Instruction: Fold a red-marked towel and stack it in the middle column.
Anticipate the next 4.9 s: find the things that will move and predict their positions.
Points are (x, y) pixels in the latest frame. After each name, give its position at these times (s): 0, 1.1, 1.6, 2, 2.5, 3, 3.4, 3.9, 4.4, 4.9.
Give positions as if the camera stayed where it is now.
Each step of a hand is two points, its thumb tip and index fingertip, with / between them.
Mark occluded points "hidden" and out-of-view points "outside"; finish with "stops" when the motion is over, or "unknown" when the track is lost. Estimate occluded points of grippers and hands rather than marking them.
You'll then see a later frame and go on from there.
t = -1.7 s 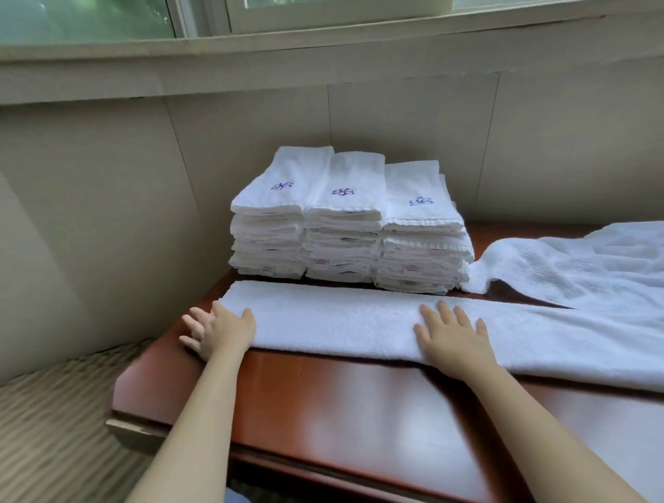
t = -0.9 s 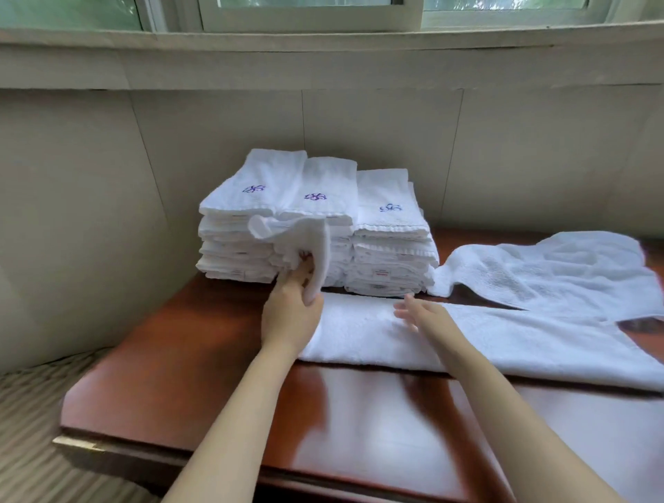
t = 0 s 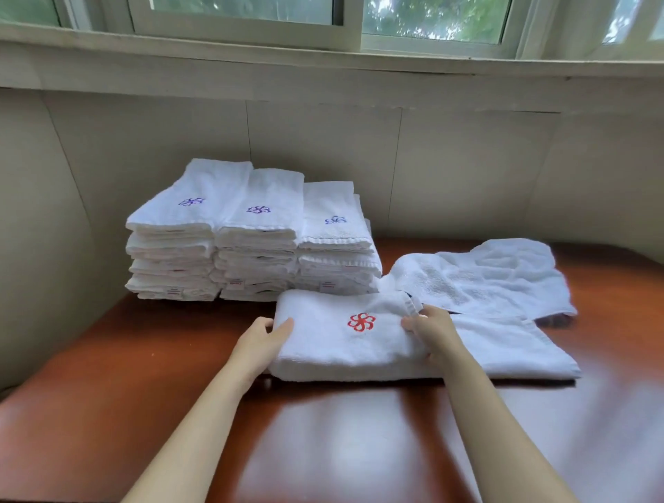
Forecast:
white towel with red flower logo: (373, 337) (346, 345) (377, 350) (381, 352) (406, 345) (407, 344) (406, 353) (394, 351) (404, 356) (381, 356)
left hand: (290, 317)/(280, 322) (271, 330)/(250, 336) (307, 339)/(286, 327) (306, 336)/(289, 326) (311, 322)/(293, 326) (328, 348)/(300, 324) (339, 356)/(312, 338) (351, 343)/(337, 312) (349, 345)/(324, 311) (296, 337)/(293, 317)
right hand: (406, 328)/(403, 326) (390, 321)/(382, 322) (451, 360)/(452, 359) (459, 345)/(455, 343) (516, 311)/(513, 313) (519, 308)/(531, 327) (518, 352)/(527, 361) (411, 356)/(414, 328) (471, 342)/(483, 331) (455, 337)/(461, 337)

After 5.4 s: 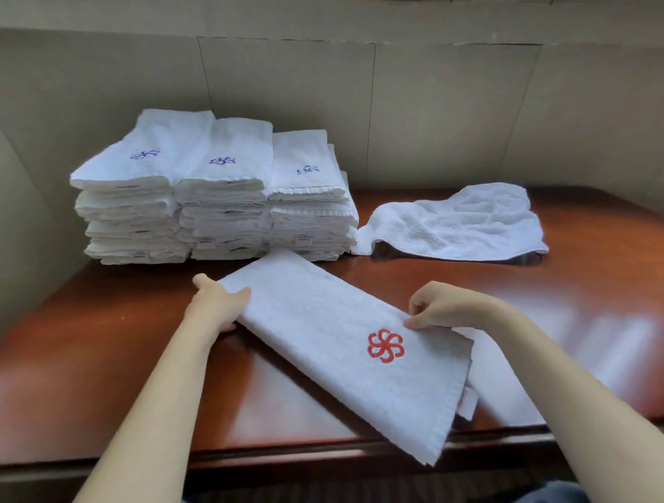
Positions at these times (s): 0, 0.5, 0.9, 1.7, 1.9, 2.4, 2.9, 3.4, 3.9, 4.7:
white towel with red flower logo: (342, 337) (336, 362) (343, 366) (315, 313) (311, 229) (323, 108) (313, 169) (312, 166) (308, 166) (306, 136)
left hand: (245, 287)/(205, 280) (281, 298)/(273, 282) (299, 295)/(312, 273) (265, 209)/(257, 184) (246, 120)/(234, 88) outside (280, 137)/(273, 127) (295, 123)/(280, 103) (297, 154)/(287, 143) (201, 160)/(182, 133)
right hand: (403, 325)/(417, 328) (367, 301)/(375, 316) (360, 280)/(362, 277) (355, 251)/(348, 217) (360, 166)/(355, 140) (359, 29)/(365, 6) (327, 156)/(329, 145) (322, 132)/(318, 111) (306, 156)/(313, 154) (296, 199)/(288, 167)

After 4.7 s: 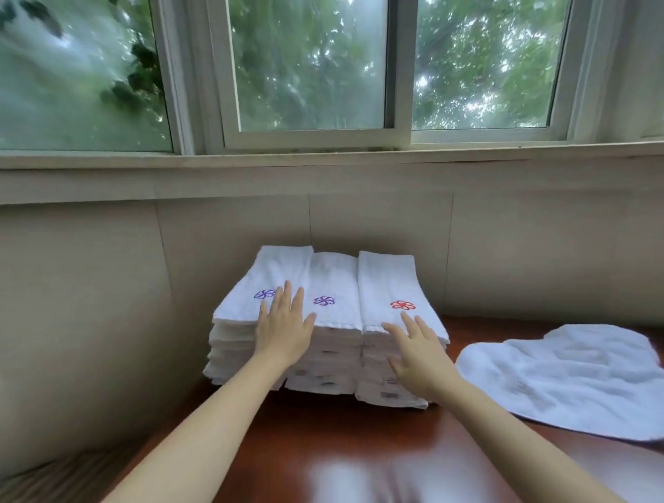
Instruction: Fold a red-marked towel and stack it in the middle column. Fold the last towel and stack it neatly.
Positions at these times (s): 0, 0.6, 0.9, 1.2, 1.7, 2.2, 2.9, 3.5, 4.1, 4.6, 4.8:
white towel with reddish flower stitching: (571, 379) (571, 379) (571, 379) (571, 379) (542, 386) (530, 443) (405, 394) (354, 372) (369, 390) (377, 375) (407, 337)
left hand: (311, 309)/(298, 284) (274, 352)/(267, 309) (373, 356)/(383, 330) (464, 399)/(474, 390) (490, 418)/(489, 414) outside (330, 274)/(325, 275) (174, 249)/(183, 249) (200, 296)/(199, 287) (216, 245)/(228, 231) (165, 112)/(181, 121)
right hand: (390, 349)/(383, 316) (342, 374)/(330, 338) (453, 376)/(440, 349) (571, 419)/(561, 386) (580, 427)/(568, 425) outside outside/(649, 353) outside/(644, 345) outside/(647, 342) outside outside

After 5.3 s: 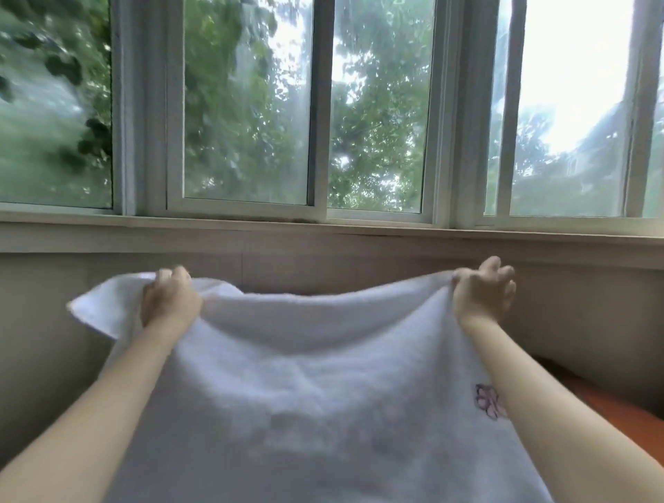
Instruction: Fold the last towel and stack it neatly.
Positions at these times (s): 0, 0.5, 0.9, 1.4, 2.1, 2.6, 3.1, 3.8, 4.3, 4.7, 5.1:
white towel with reddish flower stitching: (316, 399) (302, 502) outside outside outside outside outside outside outside outside outside
left hand: (184, 283)/(182, 281) (249, 461)/(243, 438) (228, 461)/(219, 443) (149, 482)/(154, 471) outside (301, 478)/(289, 456) (322, 497)/(306, 465) (213, 448)/(211, 409) (195, 451)/(198, 428) (196, 451)/(202, 430) (208, 433)/(210, 434)
right hand: (467, 281)/(467, 279) (390, 422)/(395, 417) (397, 449)/(405, 438) (371, 453)/(363, 439) (280, 500)/(276, 477) (420, 474)/(422, 466) (461, 472)/(469, 462) (321, 440)/(320, 414) (345, 440)/(341, 432) (348, 451)/(338, 433) (350, 442)/(345, 427)

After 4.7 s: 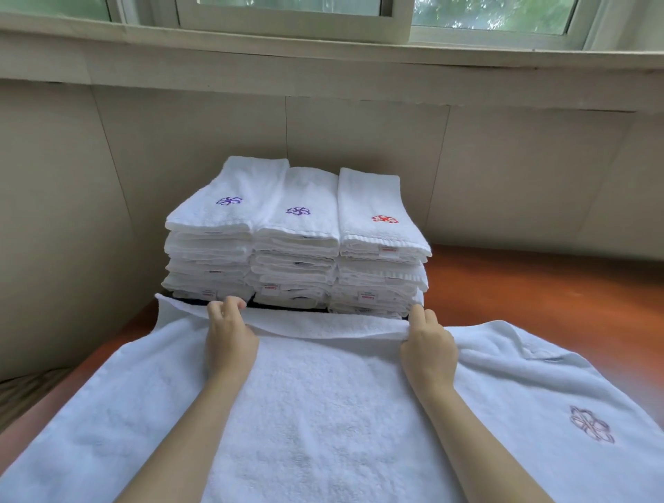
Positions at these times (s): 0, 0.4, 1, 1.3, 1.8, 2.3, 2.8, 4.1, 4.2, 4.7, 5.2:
white towel with reddish flower stitching: (327, 420) (333, 414) (358, 427) (356, 439) (362, 447) (357, 392) (361, 419) (356, 411) (358, 413) (361, 412) (387, 415)
left hand: (236, 330)/(241, 308) (248, 313)/(252, 314) (250, 335)/(259, 292) (241, 324)/(244, 309) (236, 318)/(226, 332) (202, 258)/(215, 253) (198, 333)/(215, 319) (170, 379)/(169, 361) (230, 374)/(237, 348) (505, 409)/(510, 383) (520, 363)/(499, 335)
right hand: (426, 357)/(415, 335) (429, 346)/(422, 327) (486, 358)/(478, 359) (499, 355)/(492, 358) (548, 359)/(548, 353) (523, 291)/(516, 273) (541, 360)/(529, 340) (584, 420)/(574, 415) (583, 423)/(573, 418) (636, 402)/(643, 395) (660, 433)/(637, 410)

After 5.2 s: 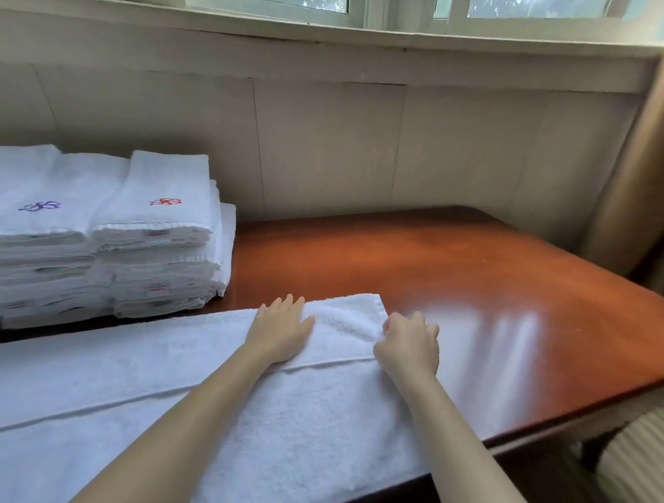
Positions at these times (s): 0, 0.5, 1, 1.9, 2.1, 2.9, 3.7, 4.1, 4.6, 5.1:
white towel with reddish flower stitching: (187, 404) (181, 405) (132, 416) (132, 416) (132, 416) (132, 416) (143, 408) (136, 396) (161, 369) (171, 355)
left hand: (310, 315)/(300, 295) (313, 331)/(300, 299) (198, 353)/(193, 320) outside outside outside outside/(83, 450) outside/(38, 396) outside outside
right hand: (397, 340)/(389, 327) (371, 309)/(358, 300) (379, 315)/(376, 301) (114, 358)/(130, 333) (112, 357)/(128, 331) (113, 392)/(115, 363) outside/(62, 448) (149, 443)/(88, 411) (235, 326)/(228, 329) (233, 306)/(233, 314)

